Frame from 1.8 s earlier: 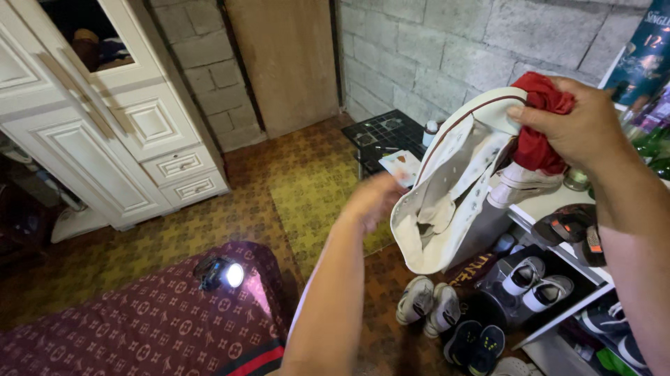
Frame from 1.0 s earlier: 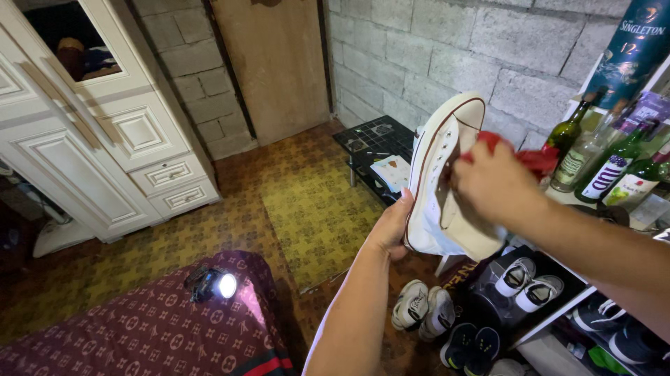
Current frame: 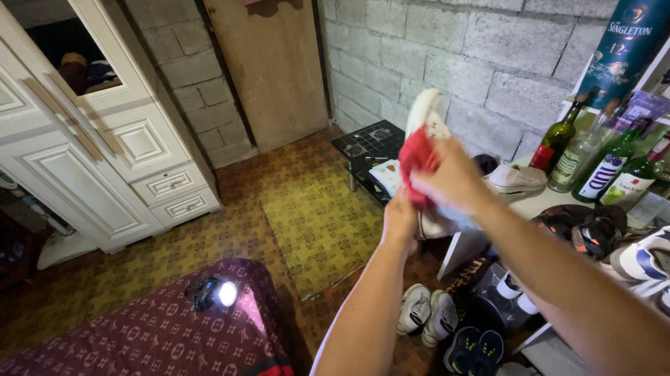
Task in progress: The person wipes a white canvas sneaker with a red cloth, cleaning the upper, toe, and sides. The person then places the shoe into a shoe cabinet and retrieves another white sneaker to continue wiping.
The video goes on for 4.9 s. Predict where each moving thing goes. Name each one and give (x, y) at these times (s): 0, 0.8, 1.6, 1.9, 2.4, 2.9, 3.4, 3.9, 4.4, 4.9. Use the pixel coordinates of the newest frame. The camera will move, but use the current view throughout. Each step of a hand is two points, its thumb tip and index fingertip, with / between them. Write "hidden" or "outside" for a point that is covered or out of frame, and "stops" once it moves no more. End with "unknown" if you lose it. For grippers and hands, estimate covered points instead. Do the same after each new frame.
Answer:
white high-top canvas sneaker: (431, 141) (409, 162) (406, 170) (418, 198) (422, 184) (417, 183) (408, 156) (418, 172) (418, 179) (432, 178)
red cloth: (417, 165) (402, 222) (423, 226) (447, 170) (492, 127) (446, 233) (398, 205) (494, 153) (497, 127) (496, 121)
left hand: (406, 184)/(420, 178) (381, 178)/(416, 177) (388, 196)/(411, 187) (397, 199)/(431, 202) (400, 188)/(437, 185) (397, 187)/(420, 184) (399, 172)/(425, 160) (398, 184)/(437, 179) (385, 181)/(429, 181) (411, 178)/(455, 182)
right hand: (412, 179)/(405, 172) (419, 234)/(395, 210) (434, 247)/(419, 229) (462, 187)/(438, 174) (482, 115)/(483, 101) (461, 251)/(431, 226) (408, 230)/(388, 208) (480, 176)/(494, 136) (495, 137)/(491, 126) (488, 121)/(495, 108)

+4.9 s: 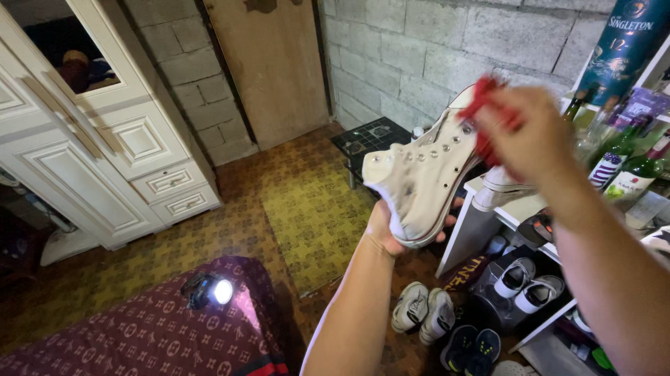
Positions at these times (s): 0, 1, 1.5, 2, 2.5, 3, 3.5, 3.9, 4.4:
white high-top canvas sneaker: (424, 175) (416, 168) (386, 165) (398, 175) (422, 193) (448, 210) (441, 183) (421, 177) (415, 183)
red cloth: (490, 117) (436, 104) (409, 218) (495, 188) (464, 179) (458, 134) (515, 126) (457, 201) (481, 240)
left hand: (403, 175)/(447, 180) (425, 196)/(400, 163) (379, 187)/(376, 172) (373, 186)/(406, 177) (398, 204)/(432, 212) (420, 200)/(455, 210) (417, 192)/(452, 199) (403, 181)/(429, 180) (404, 205)/(419, 203)
right hand: (481, 117)/(489, 104) (434, 90)/(441, 59) (410, 244)/(399, 210) (489, 195)/(502, 164) (467, 190)/(459, 170) (467, 142)/(452, 129) (517, 109)/(518, 90) (447, 200)/(455, 175) (493, 223)/(488, 205)

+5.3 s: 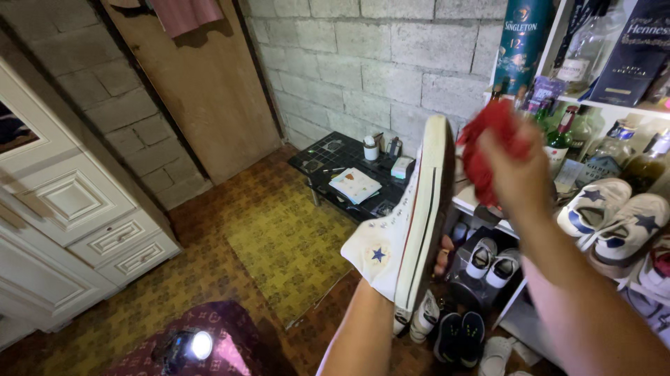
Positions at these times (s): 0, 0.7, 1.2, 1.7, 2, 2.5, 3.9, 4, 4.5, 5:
white high-top canvas sneaker: (408, 225) (437, 205) (448, 210) (442, 207) (442, 210) (459, 197) (414, 161) (427, 159) (445, 175) (469, 184)
red cloth: (492, 148) (499, 269) (484, 190) (558, 212) (562, 194) (497, 253) (498, 209) (495, 188) (508, 229) (499, 122)
left hand: (411, 207)/(434, 210) (434, 197)/(459, 195) (458, 192)/(494, 204) (424, 213)/(479, 201) (440, 201)/(474, 202) (442, 199)/(455, 199) (397, 169)/(402, 164) (409, 172)/(409, 164) (410, 168)/(434, 160) (445, 181)/(432, 161)
right hand: (486, 137)/(499, 119) (521, 292)/(490, 277) (477, 200)/(478, 166) (556, 199)/(550, 171) (571, 179)/(572, 151) (482, 273)/(497, 240) (494, 213)/(473, 188) (489, 190)/(475, 162) (481, 214)/(469, 184) (498, 94)/(493, 94)

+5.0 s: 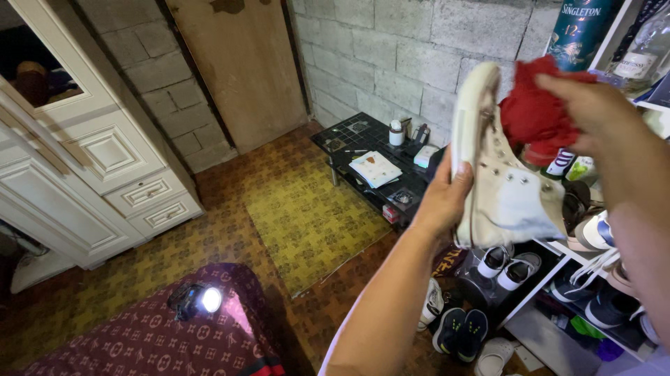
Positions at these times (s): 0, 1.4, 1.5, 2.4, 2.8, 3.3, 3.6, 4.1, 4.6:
white high-top canvas sneaker: (494, 172) (425, 139) (428, 155) (424, 142) (433, 167) (442, 167) (441, 170) (454, 172) (466, 198)
red cloth: (539, 110) (443, 183) (450, 199) (437, 160) (477, 212) (511, 204) (479, 225) (502, 217) (589, 123)
left hand: (469, 166)/(458, 144) (415, 160)/(407, 144) (398, 156)/(392, 142) (419, 169)/(423, 151) (389, 167)/(416, 158) (399, 168)/(425, 154) (415, 171)/(444, 162) (433, 169)/(461, 165) (430, 190)/(467, 197)
right hand: (544, 77)/(538, 78) (446, 186)/(436, 165) (456, 221)/(442, 194) (428, 160)/(434, 127) (483, 241)/(473, 209) (497, 217)/(522, 175) (477, 251)/(467, 222) (496, 252)/(497, 215) (586, 133)/(580, 97)

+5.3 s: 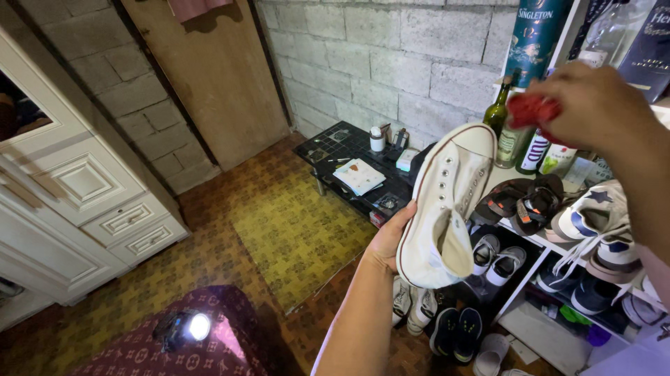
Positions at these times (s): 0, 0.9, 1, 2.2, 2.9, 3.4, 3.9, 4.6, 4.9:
white high-top canvas sneaker: (445, 206) (417, 193) (408, 187) (414, 178) (425, 170) (449, 184) (437, 176) (432, 165) (403, 162)
red cloth: (536, 113) (486, 255) (493, 262) (460, 242) (464, 244) (519, 165) (469, 166) (473, 170) (467, 247)
left hand: (413, 205)/(441, 209) (406, 201)/(431, 195) (398, 198)/(419, 189) (427, 208)/(416, 185) (435, 219)/(417, 179) (421, 215)/(442, 202) (411, 199)/(439, 192) (407, 189)/(431, 182) (380, 185)/(399, 171)
right hand: (532, 126)/(522, 95) (471, 244)/(461, 218) (482, 256)/(474, 226) (446, 260)/(464, 219) (450, 260)/(468, 219) (513, 172)/(524, 138) (460, 162)/(473, 143) (466, 157)/(471, 133) (451, 239)/(443, 213)

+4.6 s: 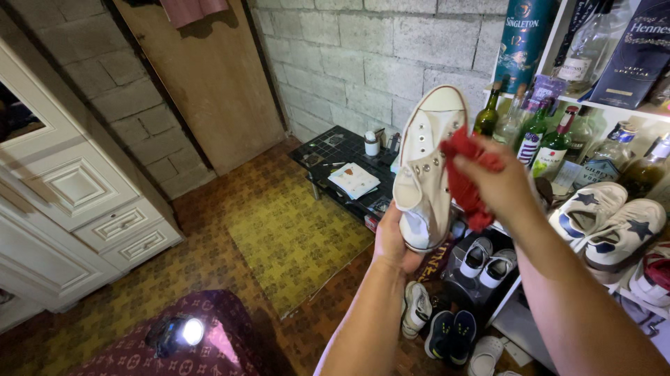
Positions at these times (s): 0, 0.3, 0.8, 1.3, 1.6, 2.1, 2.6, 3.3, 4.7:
white high-top canvas sneaker: (426, 170) (397, 167) (400, 162) (427, 187) (436, 185) (453, 185) (457, 184) (462, 206) (418, 209)
red cloth: (467, 175) (461, 253) (439, 226) (434, 152) (478, 116) (536, 135) (521, 272) (504, 282) (538, 217)
left hand: (401, 194)/(425, 187) (375, 190)/(393, 176) (404, 194)/(373, 171) (414, 215)/(397, 178) (410, 217)/(400, 174) (425, 212)/(416, 175) (442, 206)/(428, 172) (453, 235)/(445, 200) (419, 223)/(425, 208)
right hand: (459, 162)/(464, 138) (445, 245)/(437, 219) (441, 232)/(437, 198) (436, 165)/(433, 140) (469, 119)/(477, 91) (526, 129)/(535, 91) (501, 260)/(507, 188) (502, 273)/(507, 260) (518, 235)/(514, 207)

